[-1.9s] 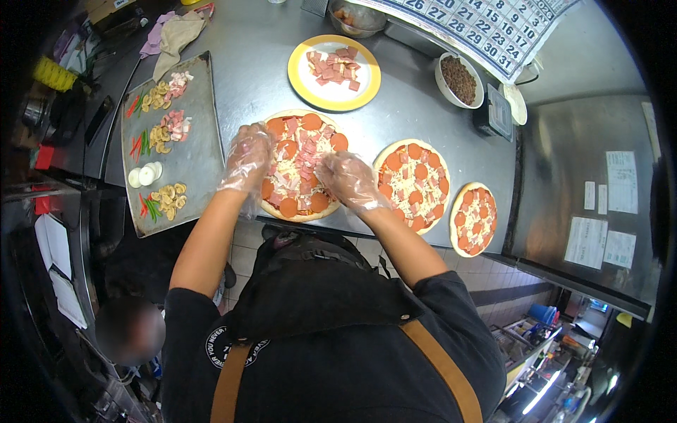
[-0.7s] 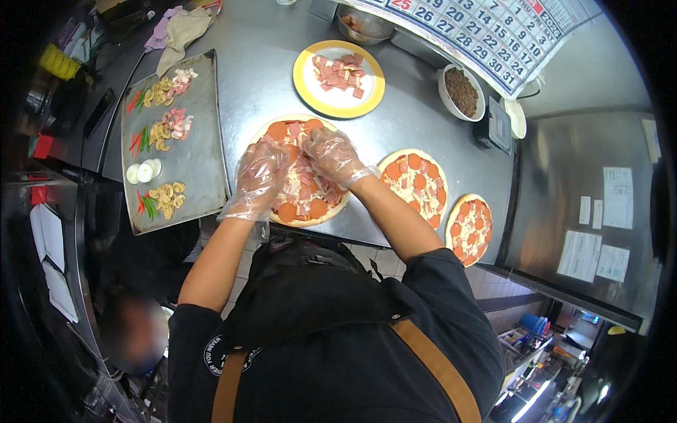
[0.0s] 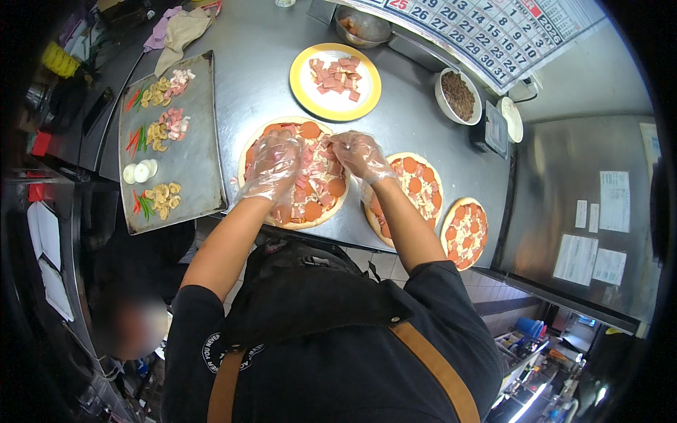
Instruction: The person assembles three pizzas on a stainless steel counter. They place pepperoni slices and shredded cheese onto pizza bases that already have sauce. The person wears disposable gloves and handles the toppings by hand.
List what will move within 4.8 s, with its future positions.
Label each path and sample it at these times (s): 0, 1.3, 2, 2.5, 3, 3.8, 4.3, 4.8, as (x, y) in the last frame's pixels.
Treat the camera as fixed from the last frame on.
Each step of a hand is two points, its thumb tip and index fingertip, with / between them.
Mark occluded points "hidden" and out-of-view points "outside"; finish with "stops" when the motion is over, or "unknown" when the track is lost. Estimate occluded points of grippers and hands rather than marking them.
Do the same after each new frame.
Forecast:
chopped pink bacon pieces: (315, 164) (286, 176) (301, 172) (295, 168) (291, 166) (289, 174) (297, 171) (304, 171)
left hand: (301, 151)/(295, 146) (265, 179)/(261, 173) (265, 178)/(264, 171) (256, 172)/(252, 168) (255, 173)/(254, 167) (241, 169)/(238, 163) (281, 182)/(280, 176) (284, 195)/(283, 185)
right hand: (336, 146)/(334, 143) (302, 164)/(306, 158) (317, 193)/(324, 190) (294, 194)/(297, 186) (295, 192)/(297, 187) (272, 143)/(276, 140) (306, 178)/(309, 172) (317, 208)/(321, 203)

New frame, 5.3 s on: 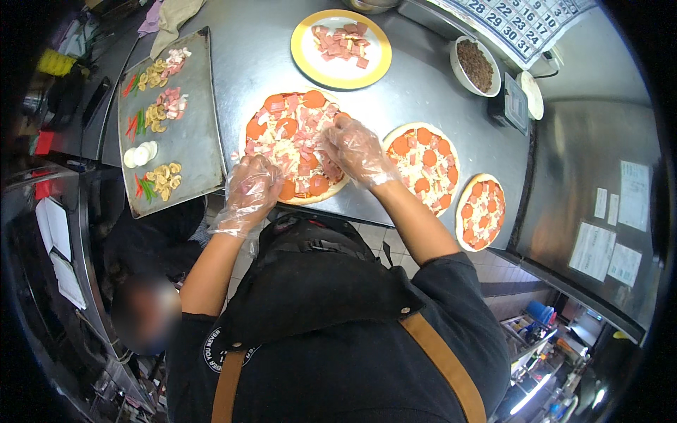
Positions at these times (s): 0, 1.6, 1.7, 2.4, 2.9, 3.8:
left hand: (280, 178)/(274, 175) (263, 158)/(260, 150) (263, 158)/(260, 150) (283, 155)/(282, 149) (261, 149)/(258, 143) (253, 139)/(249, 133)
right hand: (328, 146)/(332, 140) (308, 149)/(309, 148) (310, 149)/(310, 146) (324, 166)/(332, 165) (308, 122)/(307, 124) (344, 148)/(350, 146)

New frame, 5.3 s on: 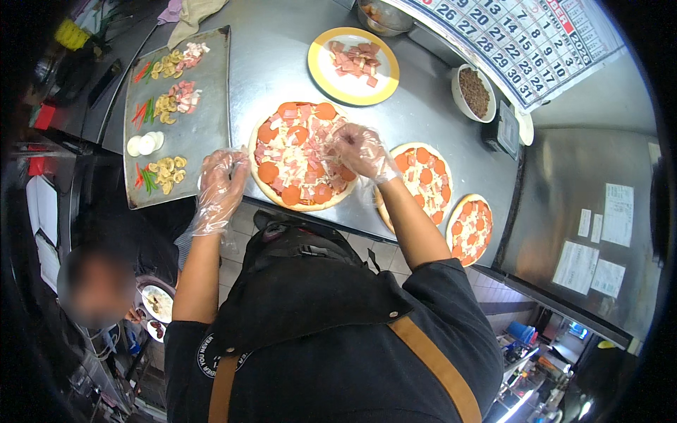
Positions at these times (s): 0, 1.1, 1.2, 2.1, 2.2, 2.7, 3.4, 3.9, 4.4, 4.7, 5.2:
chopped pink bacon pieces: (185, 96) (185, 96) (185, 96) (185, 96) (185, 96) (185, 96) (185, 96) (193, 103) (197, 99) (196, 104) (200, 99)
chopped pink bacon pieces: (314, 151) (294, 149) stops
left hand: (243, 163)/(240, 159) (303, 174)/(310, 157) (287, 174)/(297, 160) (203, 191)/(207, 192) (198, 191)/(202, 193) (200, 204)/(206, 204) (202, 200)/(202, 195) (205, 200)/(207, 195) (210, 199)/(213, 196) stops
right hand: (333, 142)/(333, 143) (314, 159)/(315, 154) (333, 144)/(332, 142) (253, 168)/(251, 161) (249, 169)/(248, 163) (307, 125)/(313, 123) (326, 131)/(328, 127) (193, 128)/(190, 95) (195, 119)/(197, 95) (197, 110)/(200, 98) (195, 107)/(202, 100)

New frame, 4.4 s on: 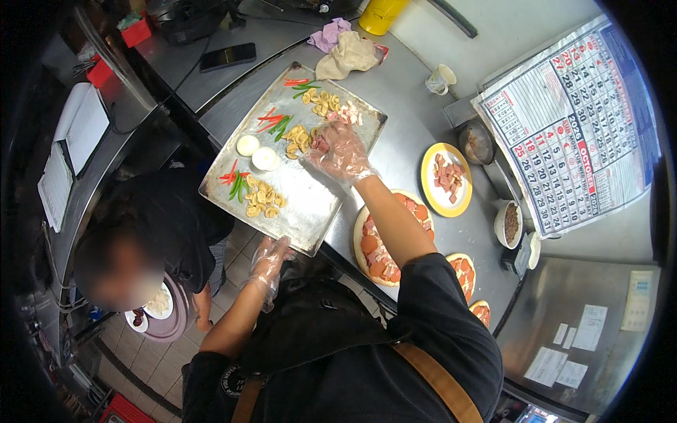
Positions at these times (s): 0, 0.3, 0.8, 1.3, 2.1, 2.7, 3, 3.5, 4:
chopped pink bacon pieces: (322, 143) (321, 148) (324, 145) (321, 155) (323, 168) (320, 186) (310, 209) (313, 211) (299, 246)
left hand: (287, 236)/(283, 233) (285, 237)/(283, 236) (288, 237)/(286, 234) (290, 238)/(288, 235) (303, 235)/(300, 238) (302, 232)/(297, 231) (292, 230)/(296, 226) (275, 227)/(308, 228) (288, 236)/(302, 234)
right hand: (311, 160)/(319, 138) (318, 153)/(323, 143) (315, 149)/(320, 146) (311, 161)/(319, 151) (312, 165)/(315, 165) (307, 186)/(310, 176) (295, 214)/(301, 203) (297, 212)/(301, 198) (292, 247)/(294, 236)

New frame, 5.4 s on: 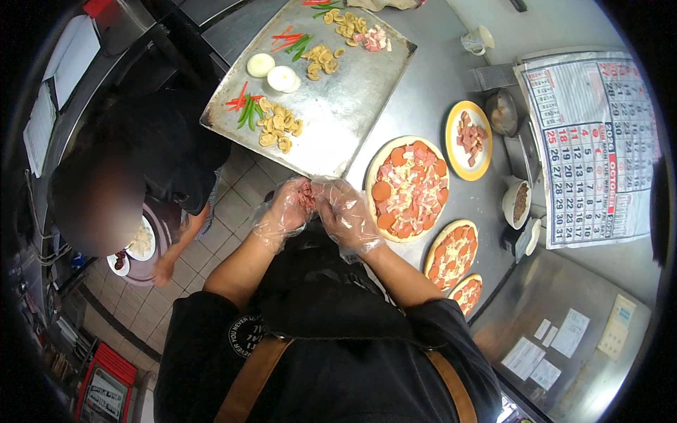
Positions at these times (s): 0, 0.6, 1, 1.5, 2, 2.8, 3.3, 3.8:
chopped pink bacon pieces: (307, 197) (308, 212) (422, 242) (446, 256) (440, 255) (456, 258) (459, 258) (462, 256)
left hand: (304, 181)/(304, 191) (304, 186)/(324, 194) (431, 218)/(441, 225) (451, 242)/(458, 243) (444, 240)/(450, 245) (464, 242)/(470, 246) (465, 246)/(469, 243) (469, 248)/(469, 243)
right hand: (324, 198)/(316, 186) (341, 218)/(338, 206) (446, 245)/(448, 241) (481, 260)/(481, 256) (471, 269)/(473, 262) (475, 273)/(475, 267) (479, 263)/(477, 257) (484, 256)/(480, 250)

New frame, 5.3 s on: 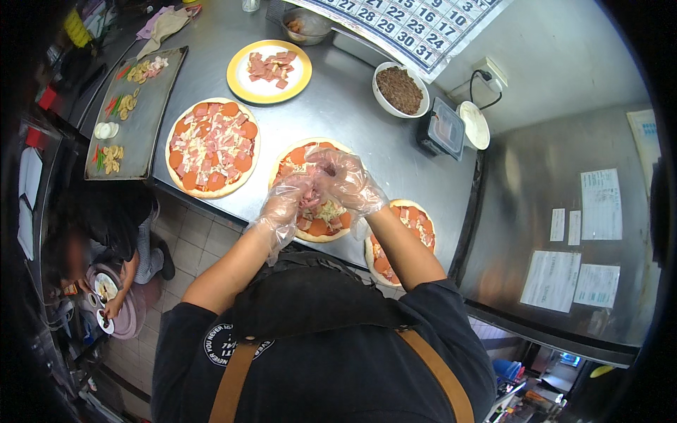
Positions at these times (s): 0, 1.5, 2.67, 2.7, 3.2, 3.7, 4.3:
chopped pink bacon pieces: (309, 196) (307, 192) (327, 190) (326, 194) (325, 196) (305, 203) (300, 204)
left hand: (309, 181)/(311, 180) (302, 176)/(307, 178) (335, 181)/(337, 178) (334, 182)/(336, 178) (328, 192)/(327, 186) (309, 190)/(308, 190) (303, 192)/(307, 191)
right hand: (317, 174)/(310, 162) (308, 199)/(305, 189) (339, 189)/(340, 188) (338, 189)/(339, 190) (339, 193)/(338, 192) (349, 192)/(343, 189) (342, 198)/(336, 188)

